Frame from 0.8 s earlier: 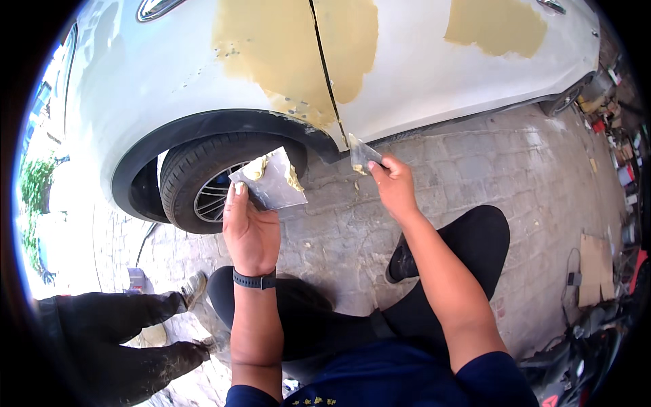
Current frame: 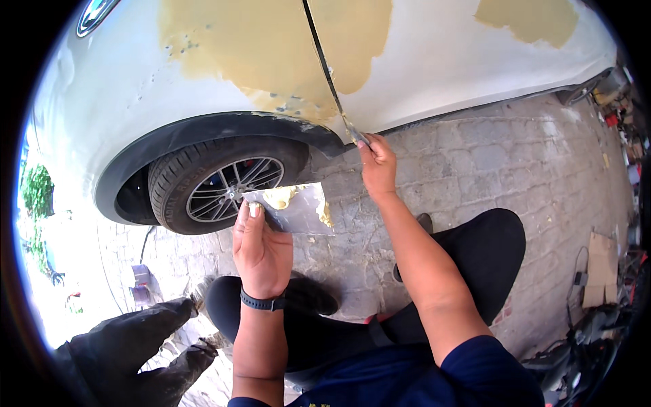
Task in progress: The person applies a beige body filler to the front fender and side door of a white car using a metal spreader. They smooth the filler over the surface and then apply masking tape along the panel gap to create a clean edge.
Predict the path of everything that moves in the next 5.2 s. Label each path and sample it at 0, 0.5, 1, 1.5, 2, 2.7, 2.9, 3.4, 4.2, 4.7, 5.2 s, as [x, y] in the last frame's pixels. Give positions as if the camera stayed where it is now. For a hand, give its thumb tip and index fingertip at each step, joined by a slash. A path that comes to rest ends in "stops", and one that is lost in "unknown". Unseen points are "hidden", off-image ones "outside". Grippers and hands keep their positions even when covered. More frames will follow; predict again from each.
metal plate with lump of beige filler: [292, 209] [318, 205] [263, 209] [270, 201] [279, 202] [292, 200] [316, 215] [341, 260] [266, 210] [282, 212] [279, 211]
thin metal filler spreader: [356, 133] [386, 151] [354, 205] [367, 144] [355, 147] [357, 132] [352, 188] [386, 265] [352, 118] [377, 33] [353, 51]
left hand: [254, 212]/[260, 191] [284, 199]/[294, 188] [219, 218]/[228, 199] [235, 214]/[237, 192] [242, 214]/[246, 193] [255, 204]/[268, 189] [276, 206]/[296, 199] [312, 240]/[336, 222] [233, 214]/[242, 185] [242, 210]/[257, 185] [243, 210]/[256, 187]
right hand: [360, 143]/[358, 134] [404, 170]/[399, 157] [377, 214]/[376, 208] [370, 150]/[369, 143] [359, 159]/[359, 148] [363, 142]/[360, 130] [370, 214]/[356, 198] [399, 239]/[382, 236] [360, 130]/[364, 127] [400, 53]/[373, 22] [363, 44]/[378, 52]

